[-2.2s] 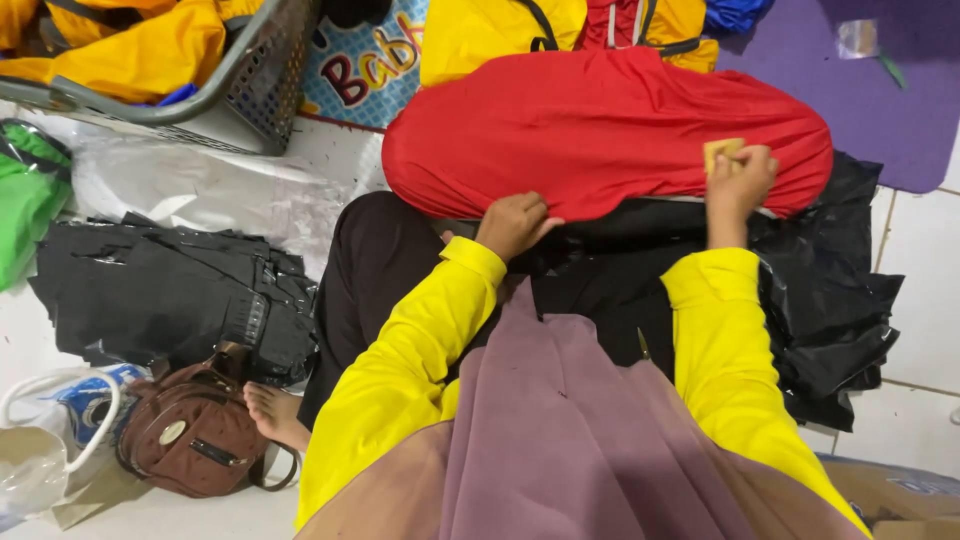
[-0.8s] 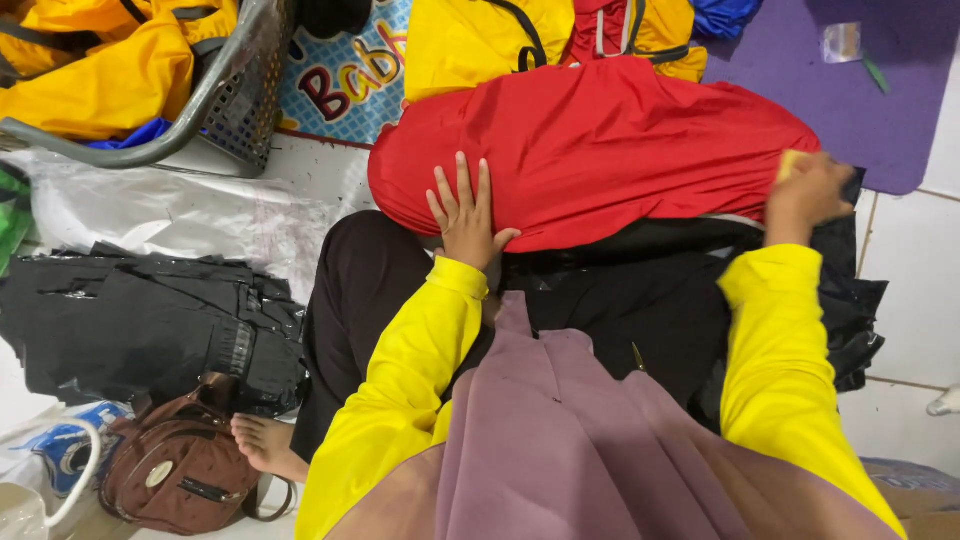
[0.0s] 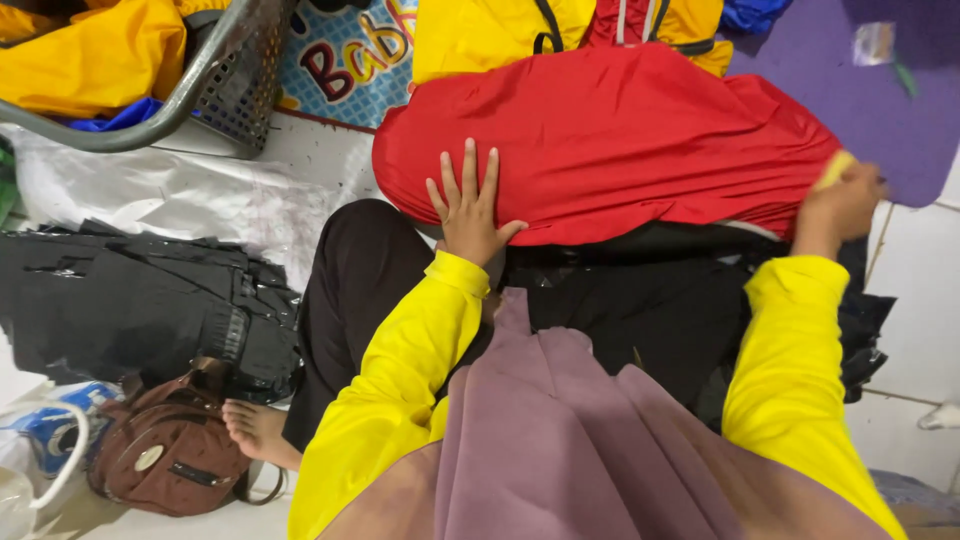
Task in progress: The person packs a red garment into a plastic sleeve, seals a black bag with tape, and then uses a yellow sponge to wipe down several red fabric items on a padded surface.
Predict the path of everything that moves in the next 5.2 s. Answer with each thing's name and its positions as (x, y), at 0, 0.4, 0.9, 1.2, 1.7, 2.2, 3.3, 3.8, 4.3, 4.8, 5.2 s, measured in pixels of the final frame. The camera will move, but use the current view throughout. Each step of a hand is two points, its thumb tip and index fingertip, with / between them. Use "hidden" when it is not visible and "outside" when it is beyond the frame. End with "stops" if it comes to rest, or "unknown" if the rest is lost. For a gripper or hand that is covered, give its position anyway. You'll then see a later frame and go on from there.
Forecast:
red fabric seat cover: (603, 145) (603, 145) (603, 145) (603, 145) (603, 145) (631, 155) (624, 163) (594, 166) stops
yellow sponge: (835, 170) (493, 114) (794, 96) (512, 190) (783, 206) (784, 212) (609, 208) (698, 160) (815, 163) (545, 154) (852, 158)
left hand: (526, 225)/(493, 151) (525, 223)/(491, 151) (520, 228)/(490, 151) (513, 223)/(490, 149) (530, 223)/(534, 175) (568, 242)/(568, 243) (554, 244)/(558, 235) (539, 211)/(527, 180) (540, 218)/(502, 144) stops
right hand: (847, 165)/(840, 161) (504, 131)/(509, 120) (777, 103)/(782, 99) (523, 208)/(512, 194) (770, 216)/(774, 204) (777, 221)/(771, 211) (621, 224)/(615, 218) (681, 192)/(678, 182) (792, 156)/(798, 147) (559, 183)/(536, 160) (829, 161)/(847, 140)

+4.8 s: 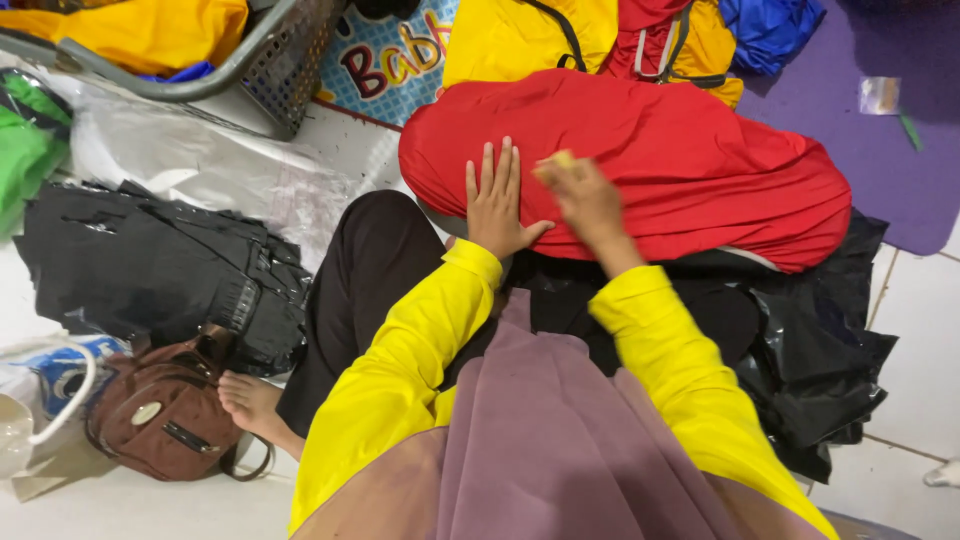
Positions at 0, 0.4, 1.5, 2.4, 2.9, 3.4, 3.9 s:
yellow sponge: (557, 165) (837, 209) (549, 200) (532, 166) (798, 181) (719, 190) (583, 196)
right hand: (566, 195)/(548, 169) (816, 209)/(834, 192) (557, 216)/(555, 195) (532, 194)/(528, 168) (775, 187)/(803, 164) (719, 200)/(728, 191) (588, 218)/(585, 199)

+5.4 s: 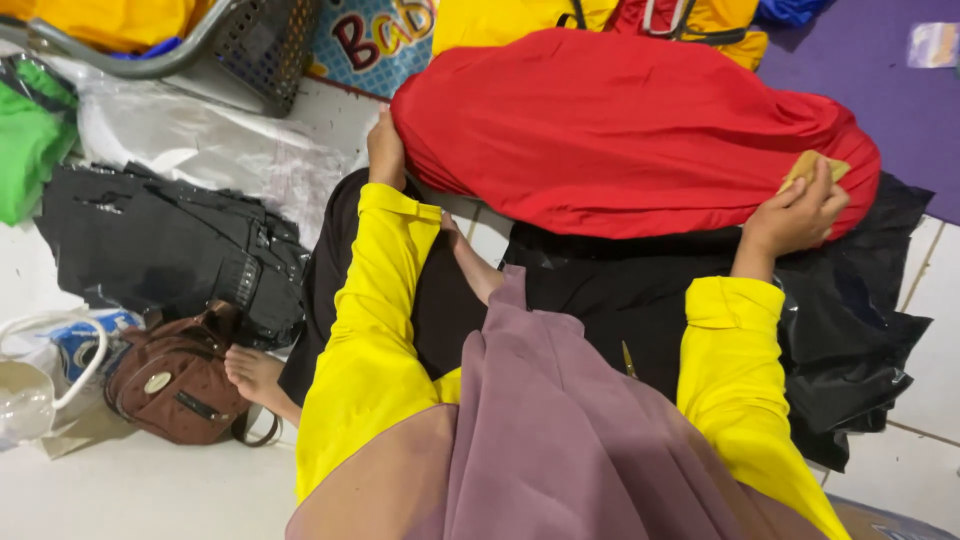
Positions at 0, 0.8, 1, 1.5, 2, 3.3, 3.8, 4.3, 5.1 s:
red fabric seat cover: (630, 135) (637, 144) (638, 150) (633, 157) (631, 149) (648, 165) (787, 235) (710, 182) (636, 224)
yellow sponge: (813, 171) (808, 175) (807, 179) (805, 190) (807, 185) (799, 205) outside outside (834, 267)
left hand: (374, 106)/(400, 114) (390, 81)/(391, 102) (389, 90)/(386, 111) (417, 86)/(389, 114) (407, 91)/(377, 106) (485, 132)/(484, 124) (577, 205)/(574, 192) (480, 64)/(448, 51) (404, 145)/(405, 141)
right hand: (801, 180)/(822, 159) (794, 184)/(814, 164) (794, 187)/(814, 166) (799, 192)/(812, 174) (798, 191)/(814, 174) (816, 223)/(815, 205) outside outside (863, 284)/(868, 257)

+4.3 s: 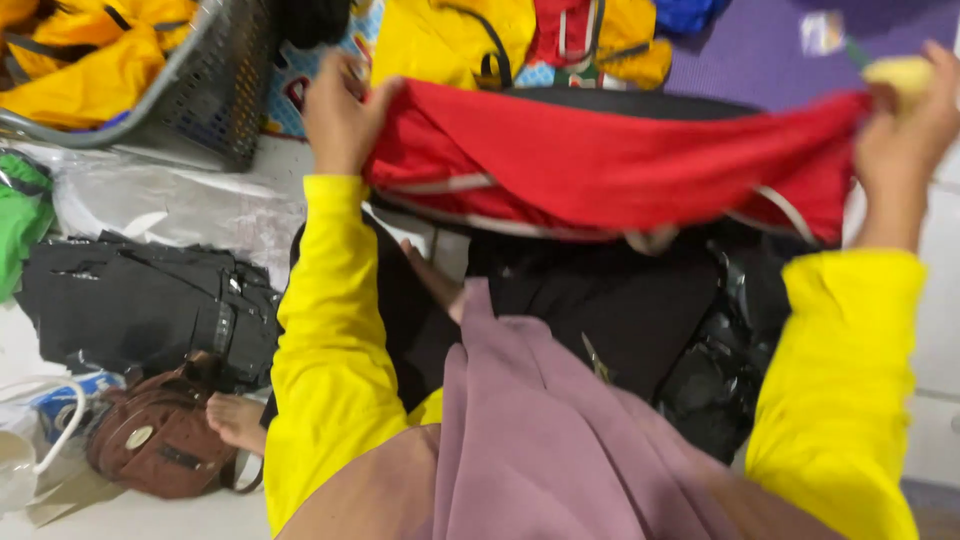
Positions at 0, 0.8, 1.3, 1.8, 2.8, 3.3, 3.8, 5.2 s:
red fabric seat cover: (618, 162) (564, 205) (597, 170) (598, 111) (559, 149) stops
yellow sponge: (897, 78) (775, 233) (850, 219) (926, 206) (587, 177) (552, 184) (578, 169) (785, 165)
left hand: (401, 90)/(371, 82) (346, 171)/(346, 167) (302, 99)/(319, 96) (308, 191)/(309, 184) (595, 247)/(597, 204) (592, 251)/(594, 212) (592, 247)/(593, 202) (587, 245)/(589, 197)
right hand: (892, 104)/(920, 63) (804, 244)/(801, 217) unknown

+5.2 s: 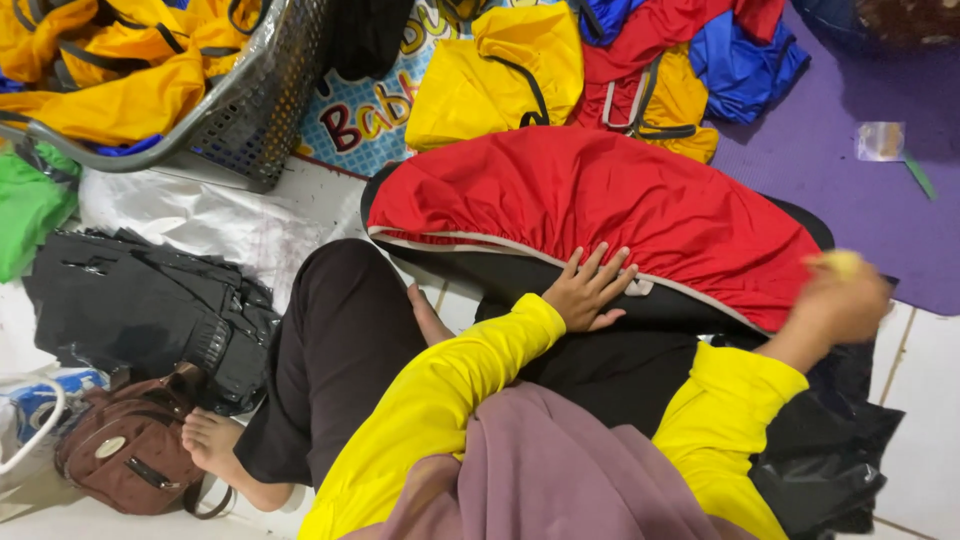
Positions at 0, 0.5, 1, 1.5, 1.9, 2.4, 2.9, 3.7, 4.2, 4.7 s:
red fabric seat cover: (600, 207) (600, 207) (600, 207) (600, 207) (600, 207) (600, 207) (600, 207) (616, 203) (662, 234) (671, 224)
yellow sponge: (838, 264) (827, 300) (567, 231) (524, 185) (587, 120) (504, 128) (487, 129) (527, 217) (493, 289) (728, 232)
left hand: (621, 310)/(632, 264) (620, 314)/(631, 268) (542, 310)/(542, 248) (540, 304)/(553, 258) (551, 309)/(555, 251) (474, 234)/(429, 157) (476, 237)/(424, 156) (449, 221)/(387, 174) (463, 228)/(453, 226) (632, 265)/(623, 229)
right hand: (813, 278)/(827, 276) (802, 296)/(822, 308) (561, 247)/(573, 218) (533, 197)/(541, 186) (575, 124)/(589, 121) (506, 144)/(515, 137) (485, 140)/(499, 137) (519, 227)/(541, 218) (504, 298)/(512, 285) (735, 233)/(741, 221)

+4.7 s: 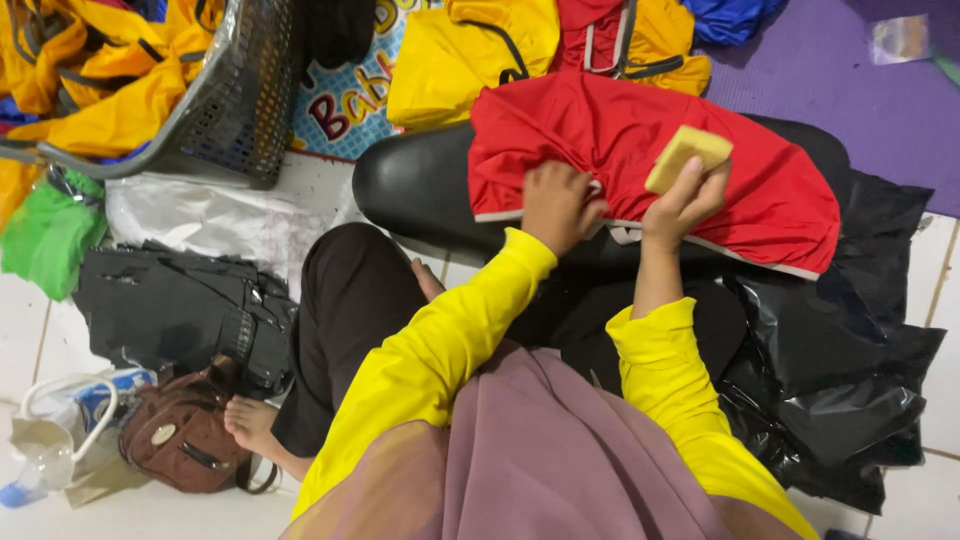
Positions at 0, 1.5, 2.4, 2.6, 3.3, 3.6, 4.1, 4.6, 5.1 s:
red fabric seat cover: (638, 162) (641, 158) (596, 147) (582, 153) (582, 153) (582, 153) (574, 151) (552, 152) (546, 154)
yellow sponge: (687, 159) (813, 229) (616, 177) (629, 188) (737, 160) (717, 169) (664, 191) (596, 178) (607, 162)
left hand: (601, 210)/(587, 175) (564, 234)/(563, 178) (614, 249)/(615, 216) (617, 254)/(627, 224) (614, 254)/(623, 217) (615, 252)/(626, 216) (608, 248)/(616, 220) (606, 245)/(597, 225) (598, 241)/(590, 218)
right hand: (693, 159)/(699, 146) (817, 221)/(819, 246) (616, 179)/(632, 173) (630, 168)/(644, 162) (741, 149)/(745, 159) (718, 173)/(725, 180) (677, 185)/(669, 186) (609, 161)/(603, 154) (615, 159)/(626, 161)

